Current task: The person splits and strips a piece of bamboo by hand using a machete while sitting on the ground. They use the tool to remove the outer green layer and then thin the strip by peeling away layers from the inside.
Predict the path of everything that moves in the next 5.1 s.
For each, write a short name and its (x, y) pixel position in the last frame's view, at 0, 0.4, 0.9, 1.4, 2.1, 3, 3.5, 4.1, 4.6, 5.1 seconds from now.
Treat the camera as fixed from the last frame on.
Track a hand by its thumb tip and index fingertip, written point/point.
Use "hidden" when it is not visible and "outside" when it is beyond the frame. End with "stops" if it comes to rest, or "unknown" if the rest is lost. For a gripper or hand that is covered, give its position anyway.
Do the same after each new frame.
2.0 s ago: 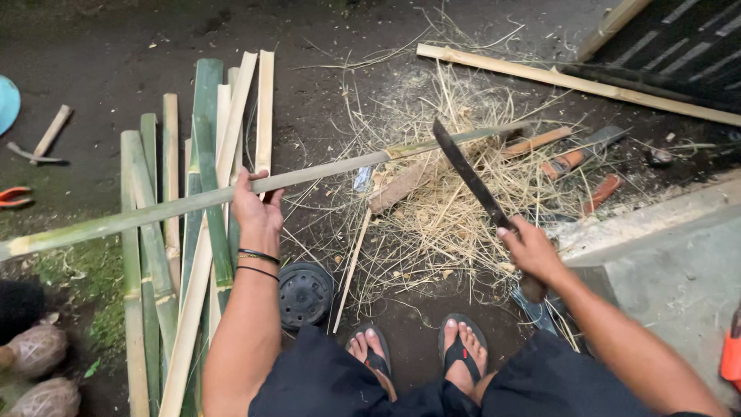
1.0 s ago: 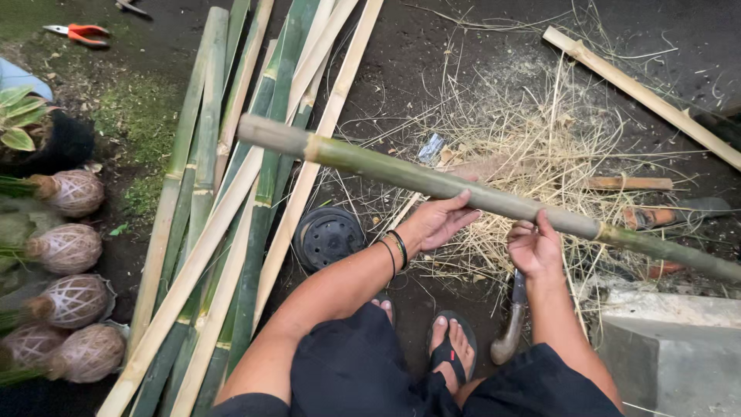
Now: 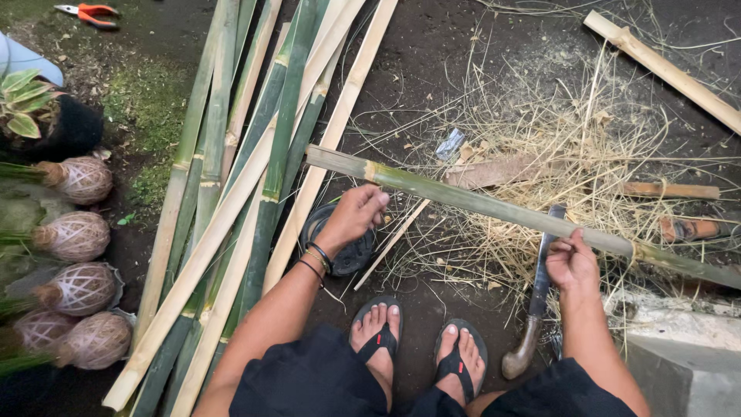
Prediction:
green and grey split bamboo strip: (527, 217) (531, 221) (531, 226) (535, 237) (534, 246) (534, 240) (537, 239) (547, 238) (567, 245) (568, 243)
left hand: (386, 196)/(384, 208) (311, 166)/(298, 128) (350, 179)/(348, 161) (358, 191)/(355, 186) (414, 210)/(418, 209) (356, 203)/(356, 196) (362, 213)/(361, 211) (396, 223)/(405, 218) (444, 209)/(444, 196) (430, 231)/(420, 230)
right hand: (582, 227)/(575, 227) (587, 233)/(575, 228) (593, 229)/(586, 231) (583, 237)/(579, 242) (563, 240)/(559, 244) (575, 238)/(571, 240) (576, 240)/(568, 242) (581, 242)/(576, 243) (586, 243)/(582, 247) (605, 246)/(603, 249)

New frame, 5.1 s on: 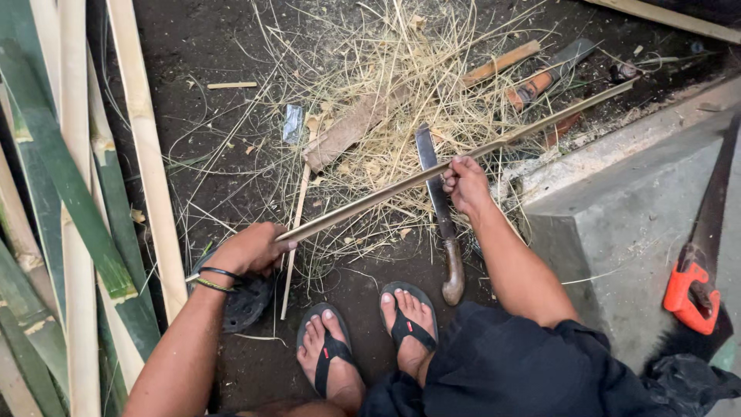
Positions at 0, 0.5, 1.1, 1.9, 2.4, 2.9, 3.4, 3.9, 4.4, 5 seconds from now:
green and grey split bamboo strip: (423, 177) (428, 178) (425, 185) (418, 185) (415, 188) (415, 188) (415, 187) (421, 193) (424, 188) (346, 186)
left hand: (294, 243)/(287, 244) (295, 247)/(286, 258) (301, 255)/(295, 261) (301, 247)/(292, 257) (299, 243)/(289, 254) (301, 245)/(295, 255) (302, 242)/(291, 252) (308, 252)/(298, 256) (296, 247)/(291, 241) (296, 236)/(287, 180)
right hand: (455, 159)/(455, 163) (485, 156)/(480, 164) (508, 151)/(508, 156) (468, 178)/(469, 177) (383, 267)/(381, 255) (396, 191)/(393, 189) (411, 217)/(412, 219) (356, 254)/(357, 260) (478, 174)/(475, 183) (387, 181)/(383, 170)

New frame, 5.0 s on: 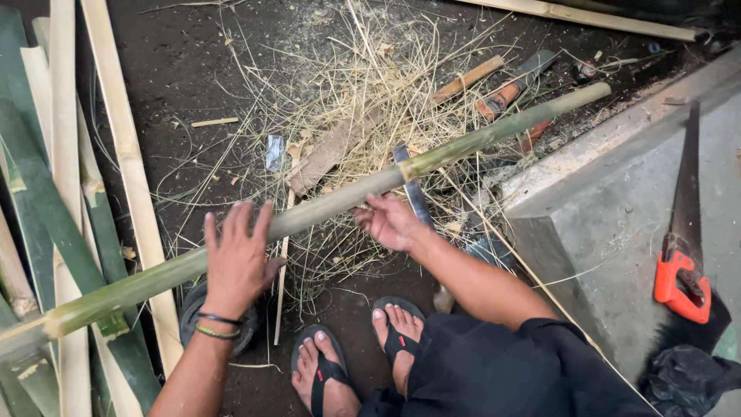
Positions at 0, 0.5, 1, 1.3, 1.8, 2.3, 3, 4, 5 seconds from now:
green and grey split bamboo strip: (324, 206) (252, 242) (242, 247) (249, 244) (244, 243) (259, 247) (275, 249) (326, 261) (312, 244)
left hand: (279, 258)/(265, 205) (211, 255)/(219, 243) (199, 263)/(204, 253) (201, 264)/(207, 249) (211, 264)/(210, 240) (216, 270)/(221, 251) (232, 270)/(227, 272) (293, 307)/(292, 304) (285, 299)/(289, 295)
right hand: (363, 197)/(359, 187) (426, 189)/(417, 196) (424, 195)/(431, 186) (418, 187)/(420, 188) (483, 184)/(486, 186) (425, 187)/(418, 189) (440, 178)/(439, 179) (470, 152)/(463, 165) (430, 162)/(421, 155)

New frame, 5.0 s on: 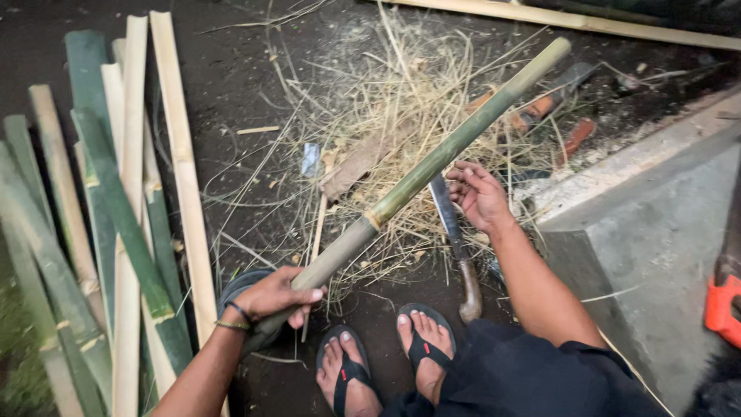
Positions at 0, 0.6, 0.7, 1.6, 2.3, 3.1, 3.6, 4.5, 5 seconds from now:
green and grey split bamboo strip: (347, 246) (94, 325) (61, 328) (181, 172) stops
green split bamboo strip with pale inside: (573, 21) (573, 21) (573, 21) (573, 21) (573, 21) (625, 7) outside (666, 123) (524, 82)
left hand: (320, 296)/(323, 292) (211, 278)/(223, 286) (177, 300)/(184, 305) (293, 174)/(284, 148) (457, 61)/(455, 46) (484, 33)/(496, 22) (427, 22)/(430, 5) (389, 198)/(385, 181) (483, 12)/outside
right hand: (469, 172)/(460, 164) (449, 212)/(442, 211) (454, 214)/(446, 212) (571, 197)/(578, 183) (585, 213)/(588, 215) (580, 219)/(581, 219) (593, 199)/(593, 200) (512, 144)/(497, 120) (426, 49)/outside

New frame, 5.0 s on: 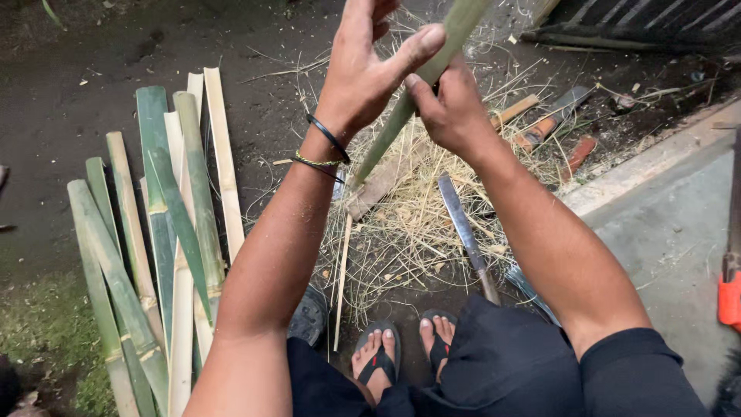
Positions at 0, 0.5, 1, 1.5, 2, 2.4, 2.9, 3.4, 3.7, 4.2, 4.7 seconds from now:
machete with wooden handle: (470, 243) (470, 243) (483, 248) (474, 221) (411, 179) (406, 153) (492, 115) (480, 67) (405, 178) (424, 160) (574, 97)
green split bamboo strip with pale inside: (423, 81) (402, 117) (387, 46) (369, 49) (341, 47) (371, 10) outside outside outside outside outside
right hand: (411, 76)/(417, 41) (391, 109)/(399, 78) (478, 281)/(493, 260) (466, 268)/(469, 254) (397, 200)/(400, 197) (398, 198)/(401, 190) (433, 186)/(438, 183) (435, 158)/(436, 156) (404, 215)/(408, 211) (422, 191)/(424, 188) (457, 171)/(457, 173)

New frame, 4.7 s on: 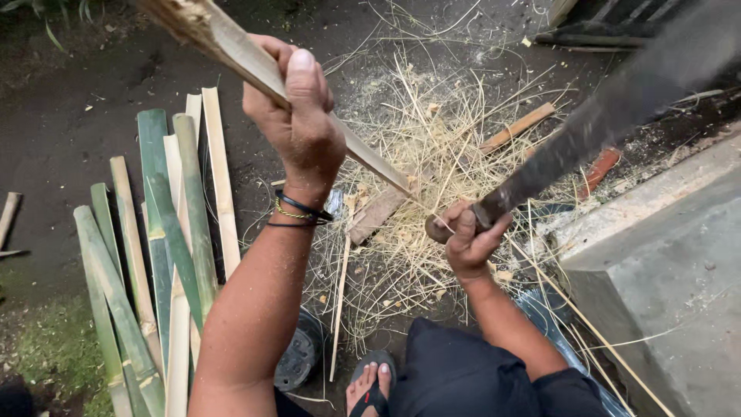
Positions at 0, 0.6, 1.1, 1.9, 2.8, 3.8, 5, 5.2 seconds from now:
machete with wooden handle: (567, 145) (398, 206) (578, 162) (400, 218) (419, 215) (388, 226) (425, 234) (416, 227)
green split bamboo strip with pale inside: (289, 104) (311, 75) (316, 79) (308, 92) (259, 109) (204, 187) (268, 111) (313, 113)
left hand: (300, 54)/(299, 71) (322, 30)/(331, 41) (330, 30)/(327, 59) (329, 53)/(324, 72) (285, 77)/(275, 93) (196, 165)/(170, 169) (219, 71)/(205, 57) (269, 53)/(259, 45)
right hand: (449, 213)/(450, 213) (400, 245)/(408, 244) (440, 215)/(444, 213) (403, 254)/(410, 251) (420, 262)/(425, 254) (402, 262)/(409, 250) (423, 266)/(427, 257) (416, 263)/(420, 256)

